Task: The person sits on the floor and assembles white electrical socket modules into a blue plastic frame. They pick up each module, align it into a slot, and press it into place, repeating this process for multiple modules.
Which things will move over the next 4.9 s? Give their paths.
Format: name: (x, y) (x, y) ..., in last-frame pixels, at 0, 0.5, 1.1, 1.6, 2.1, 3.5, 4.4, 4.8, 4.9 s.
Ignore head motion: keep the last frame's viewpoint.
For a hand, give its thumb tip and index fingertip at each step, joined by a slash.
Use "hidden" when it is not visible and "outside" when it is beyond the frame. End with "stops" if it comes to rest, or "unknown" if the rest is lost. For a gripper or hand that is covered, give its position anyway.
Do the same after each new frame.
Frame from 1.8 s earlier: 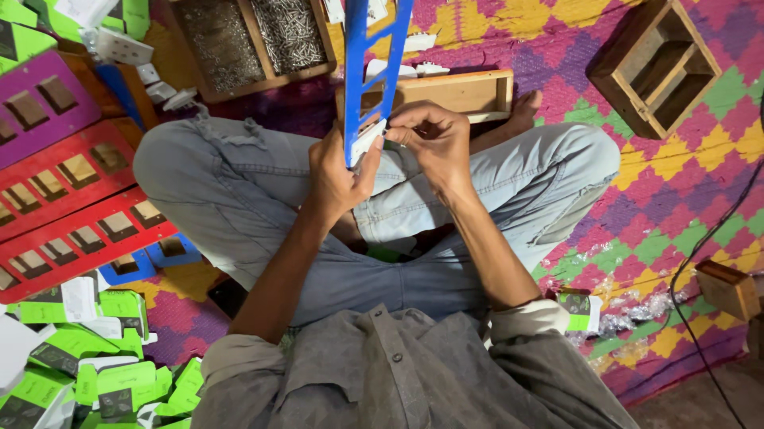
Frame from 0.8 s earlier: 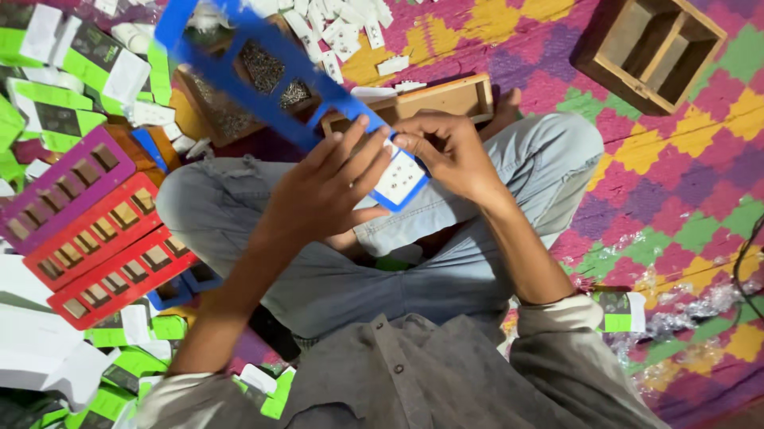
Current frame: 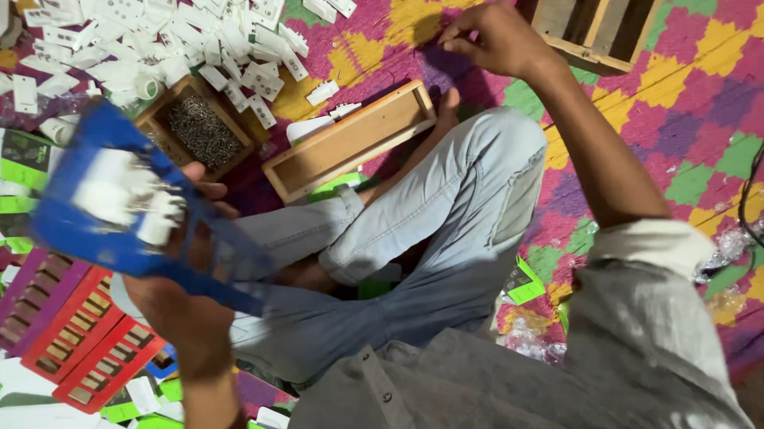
blue plastic switchboard frame: (149, 214) (269, 198) (293, 193) (303, 188) (304, 189) (289, 192) stops
left hand: (163, 259)/(174, 179) (214, 185)/(263, 153) (239, 174)/(285, 141) (253, 164)/(288, 141) (254, 168)/(294, 145) (237, 173)/(281, 143) (231, 175)/(280, 141) stops
right hand: (446, 48)/(441, 38) (427, 55)/(429, 41) (421, 24)/(425, 23) (311, 131)/(308, 116) (306, 142)/(300, 130) (302, 174)/(293, 140) (305, 177)/(303, 162) (304, 179)/(292, 142) (304, 180)/(284, 138)

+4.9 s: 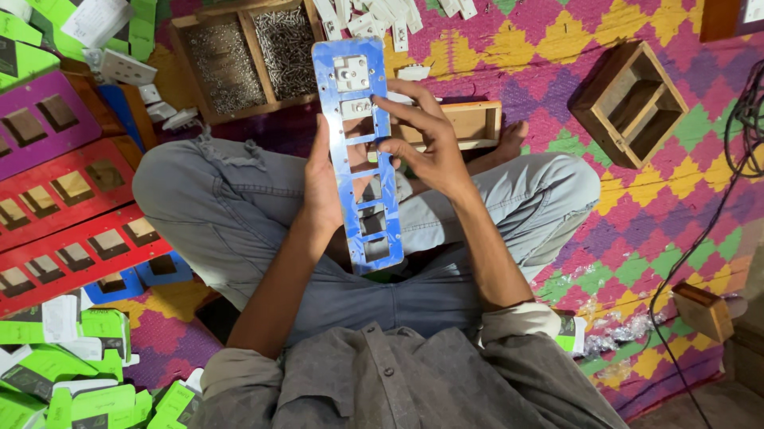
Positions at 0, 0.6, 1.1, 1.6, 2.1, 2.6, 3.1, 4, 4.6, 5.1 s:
blue plastic switchboard frame: (359, 156) (372, 152) (368, 146) (389, 155) (388, 158) (391, 143) (383, 139) (383, 152) (388, 151) (390, 146)
white switch module: (450, 6) (450, 6) (450, 6) (450, 6) outside (415, 98) (375, 127) (361, 138) (370, 139) (374, 137)
left hand: (316, 115)/(374, 103) (337, 121)/(344, 101) (344, 119)/(340, 102) (358, 136)/(347, 117) (353, 134)/(342, 119) (334, 123)/(339, 107) (369, 144)/(352, 106) (360, 142)/(355, 121) (372, 151)/(371, 132) (379, 145)/(374, 125)
right hand: (379, 150)/(381, 103) (382, 144)/(383, 106) (397, 134)/(392, 98) (450, 86)/(443, 71) (437, 18)/outside (425, 109)/(424, 82) (384, 139)/(389, 103) unknown

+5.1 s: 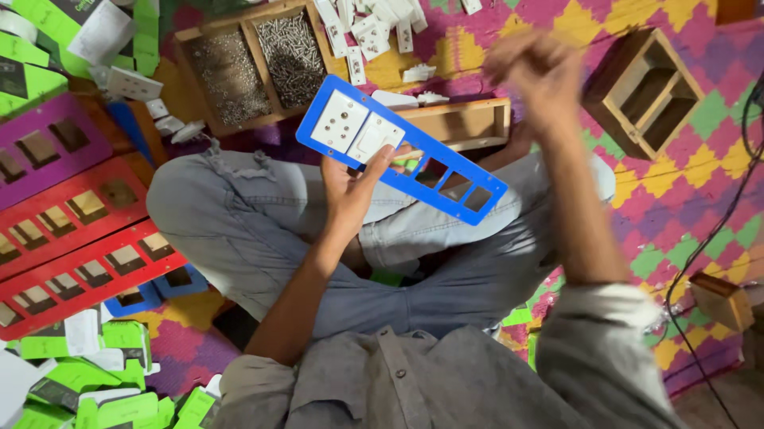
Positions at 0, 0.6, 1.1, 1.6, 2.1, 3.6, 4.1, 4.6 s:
blue plastic switchboard frame: (400, 150) (390, 152) (392, 153) (391, 153) (412, 200) (287, 27) (321, 61) (309, 44)
white switch module: (384, 143) (385, 146) (389, 148) (384, 142) (397, 175) (329, 135) (346, 131) (345, 135)
left hand: (389, 149)/(383, 129) (392, 153)/(386, 133) (395, 156)/(385, 130) (385, 150)/(346, 120) (388, 229)/(403, 182) (289, 135)/(338, 119) (302, 123)/(361, 115) (306, 126)/(355, 115)
right hand: (511, 65)/(502, 66) (410, 143)/(409, 131) (408, 142)/(416, 130) (427, 152)/(417, 137) (441, 192)/(428, 171) (568, 56)/(573, 49) (573, 58)/(576, 52) (566, 46)/(575, 50)

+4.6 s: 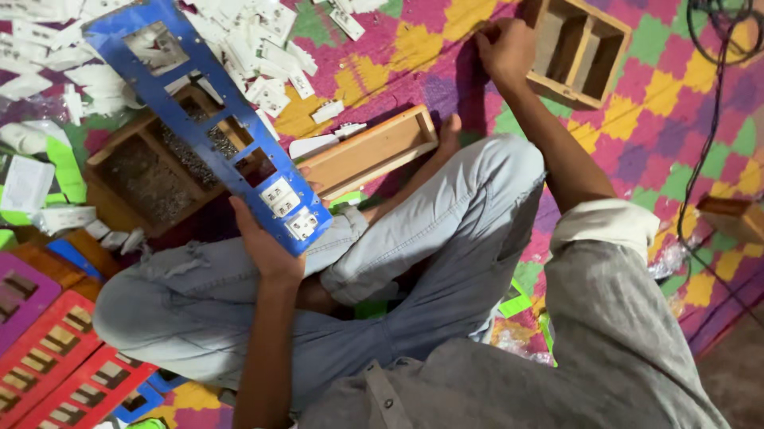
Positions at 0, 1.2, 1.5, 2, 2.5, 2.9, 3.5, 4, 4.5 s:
blue plastic switchboard frame: (209, 125) (273, 147) (278, 149) (279, 149) (260, 150) (260, 152) (257, 153) (256, 150) (235, 148)
white switch module: (276, 193) (300, 179) (302, 180) (303, 182) (287, 181) (286, 182) (285, 182) (285, 180) (286, 192)
left hand: (233, 199)/(281, 170) (257, 183)/(310, 165) (258, 183)/(311, 165) (258, 186)/(306, 162) (244, 187)/(286, 162) (243, 188)/(290, 164) (241, 188)/(290, 163) (242, 189)/(289, 163) (292, 195)/(255, 172)
right hand: (473, 26)/(483, 26) (320, 179)/(313, 169) (318, 178)/(313, 167) (314, 184)/(319, 166) (321, 210)/(306, 169) (321, 212)/(314, 182) (316, 212)/(311, 182) (315, 207)/(310, 176) (318, 212)/(301, 172)

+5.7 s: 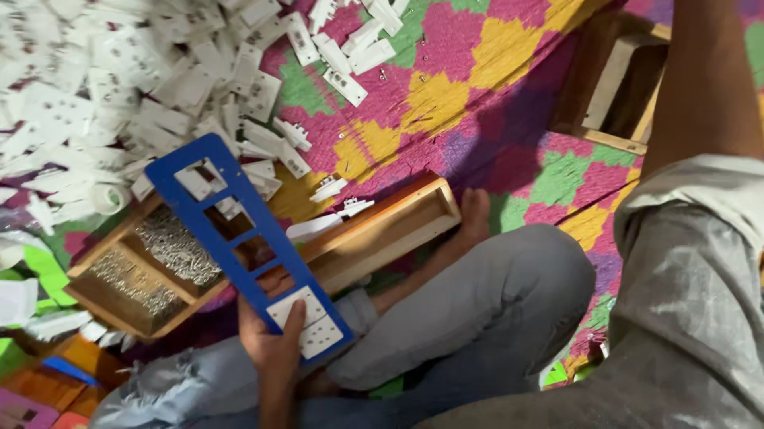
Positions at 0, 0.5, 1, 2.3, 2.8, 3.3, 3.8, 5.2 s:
blue plastic switchboard frame: (248, 248) (245, 254) (260, 236) (255, 259) (262, 264) (272, 271) (284, 257) (188, 284)
white switch module: (290, 304) (285, 308) (298, 286) (288, 293) (290, 293) (295, 304) (303, 301) (247, 308)
left hand: (299, 302)/(269, 283) (294, 307)/(264, 288) (305, 286)/(278, 269) (298, 284)/(269, 278) (300, 285)/(271, 280) (303, 295)/(273, 286) (308, 296)/(279, 282) (245, 316)/(179, 301)

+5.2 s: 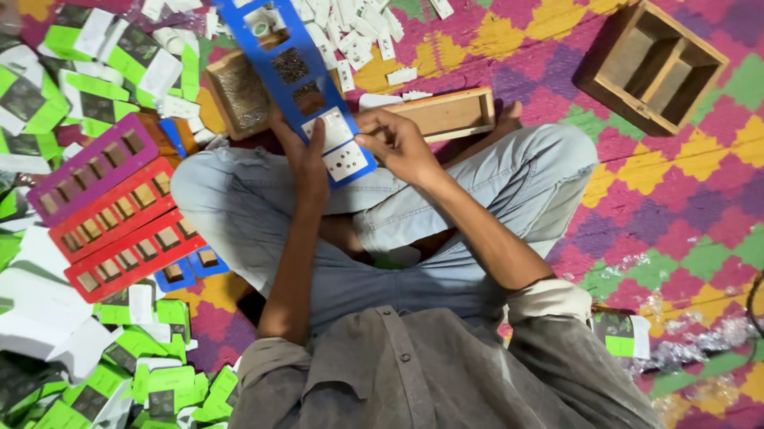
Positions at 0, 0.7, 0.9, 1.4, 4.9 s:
blue plastic switchboard frame: (297, 79) (298, 129) (305, 160) (312, 175) (333, 134)
white switch module: (322, 122) (349, 154) (357, 173) (357, 180) (328, 110)
left hand: (321, 121)/(282, 95) (354, 196)/(357, 136) (344, 201)/(356, 154) (348, 212)/(355, 160) (289, 118)/(352, 110)
right hand: (358, 137)/(354, 125) (389, 142)/(376, 128) (393, 152)/(379, 142) (391, 151)/(380, 145) outside

